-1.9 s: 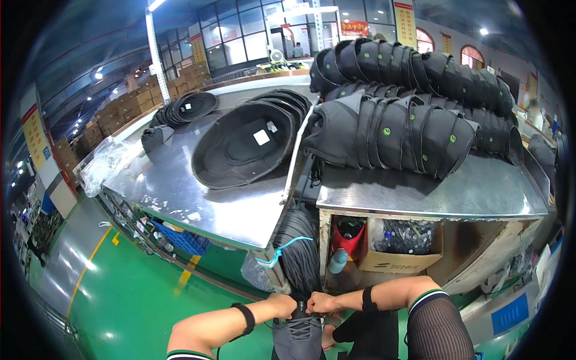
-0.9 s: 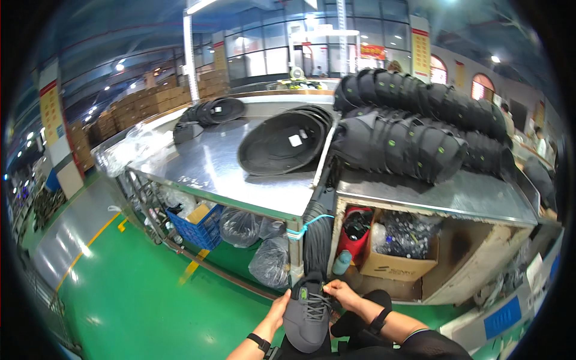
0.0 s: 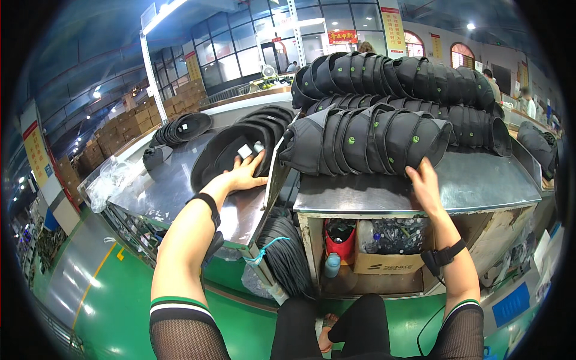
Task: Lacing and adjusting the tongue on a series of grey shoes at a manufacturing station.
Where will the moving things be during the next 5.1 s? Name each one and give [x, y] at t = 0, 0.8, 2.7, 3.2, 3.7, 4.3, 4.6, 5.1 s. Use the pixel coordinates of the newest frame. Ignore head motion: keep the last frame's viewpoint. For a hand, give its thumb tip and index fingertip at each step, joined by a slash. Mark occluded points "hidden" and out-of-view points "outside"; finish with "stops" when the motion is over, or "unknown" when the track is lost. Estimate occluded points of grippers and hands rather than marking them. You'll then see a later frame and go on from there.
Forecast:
grey shoe upper: [425, 144] [298, 323] [291, 336] [289, 328] stops
grey shoelace: hidden hidden [375, 350] outside outside stops
left hand: [266, 184]/[261, 155] [286, 315]/[271, 291] [284, 321]/[280, 314] [278, 330]/[277, 325] [276, 337]/[277, 335] [285, 331]/[280, 334] [286, 334]/[283, 339] [280, 336]/[284, 328]
right hand: [409, 169]/[415, 163] [319, 278]/[318, 273] [470, 243]/[467, 244] [315, 330]/[315, 331] [312, 334]/[313, 333] [314, 334]/[312, 331] [313, 333]/[312, 331] [309, 329]/[303, 321]

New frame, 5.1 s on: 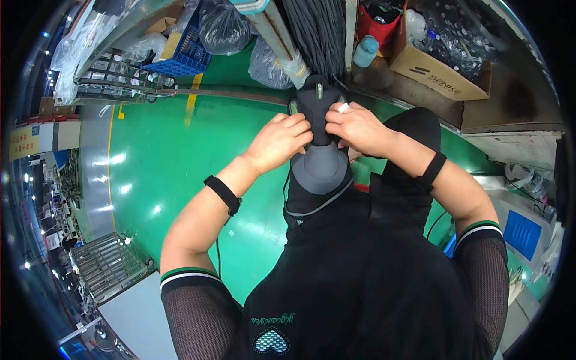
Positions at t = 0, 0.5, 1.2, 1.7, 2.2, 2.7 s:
grey shoe upper: [320, 137] [319, 122] [321, 134] stops
left hand: [302, 151]/[308, 138] [305, 142]/[302, 131] [316, 129]/[310, 130] [307, 140]/[304, 132] [315, 129]/[309, 130] [313, 126]/[310, 127]
right hand: [342, 140]/[336, 129] [340, 138]/[344, 129] [341, 135]/[342, 136] [341, 130]/[339, 128] [340, 130]/[339, 129] [340, 120]/[338, 122]

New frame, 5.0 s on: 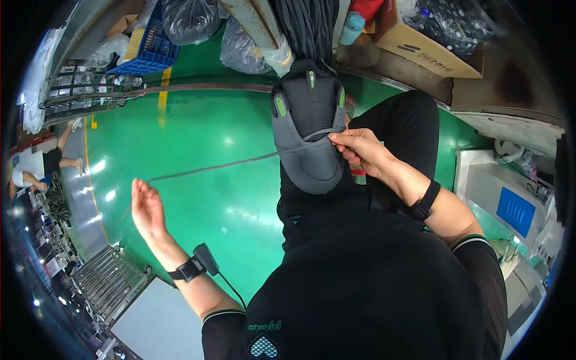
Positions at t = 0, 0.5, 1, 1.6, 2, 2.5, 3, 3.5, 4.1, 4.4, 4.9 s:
grey shoe upper: [311, 131] [309, 132] [299, 132] [305, 131] [310, 131] [313, 131] [313, 133] [310, 138] [315, 128] [323, 127] [304, 122]
grey shoelace: [279, 152] [279, 136] [277, 148] [308, 142] [309, 139] [314, 137] [316, 137] [299, 140] [304, 123] [321, 140] [306, 127]
left hand: [132, 191]/[133, 180] [75, 171]/[76, 160] [98, 206]/[98, 208] [278, 137]/[276, 137] [283, 140]/[279, 141] [293, 133]/[289, 136] [292, 135]/[289, 129] [291, 106]/[291, 109] [315, 121]/[313, 104] [140, 201]/[141, 198] [277, 126]/[277, 128]
right hand: [330, 132]/[338, 144] [329, 139]/[333, 146] [323, 141]/[325, 138] [334, 133]/[336, 137] [341, 135]/[336, 127] [343, 126]/[338, 120] [331, 128]/[332, 125] [309, 141]/[311, 143] [345, 103]/[330, 85] [464, 93]/[459, 87] [341, 111]/[340, 118]

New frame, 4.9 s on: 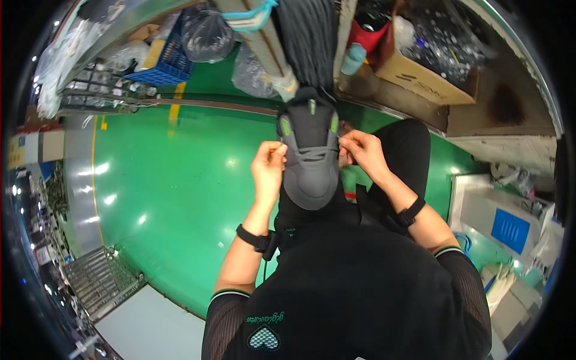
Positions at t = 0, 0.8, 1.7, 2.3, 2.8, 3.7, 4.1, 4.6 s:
grey shoe upper: [311, 151] [317, 160] [313, 164] [304, 158] [302, 158] [304, 166] [304, 165] [307, 169]
grey shoelace: [311, 153] [318, 160] [317, 159] [314, 161] [310, 162] [330, 167] [326, 159] [329, 159]
left hand: [286, 150]/[286, 152] [298, 148]/[293, 153] [308, 121]/[303, 122] [293, 150]/[292, 145] [294, 145]/[288, 139] [312, 147]/[319, 138] [306, 143]/[308, 134] [321, 138]/[322, 135]
right hand: [343, 141]/[342, 147] [346, 148]/[345, 144] [332, 143]/[334, 142] [325, 129]/[325, 134] [322, 155]/[322, 156] [333, 227]/[330, 229] [341, 190]/[332, 189] [343, 149]/[342, 146]

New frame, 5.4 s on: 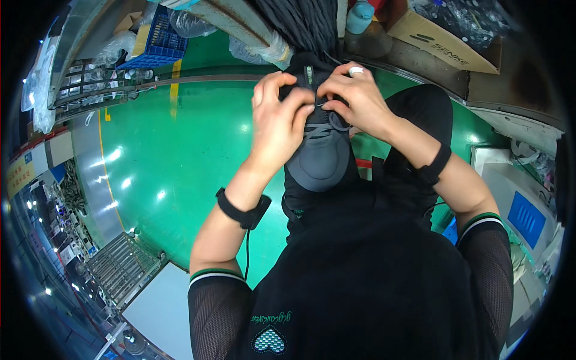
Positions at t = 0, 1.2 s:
left hand: [307, 107]/[306, 100] [303, 115]/[299, 109]

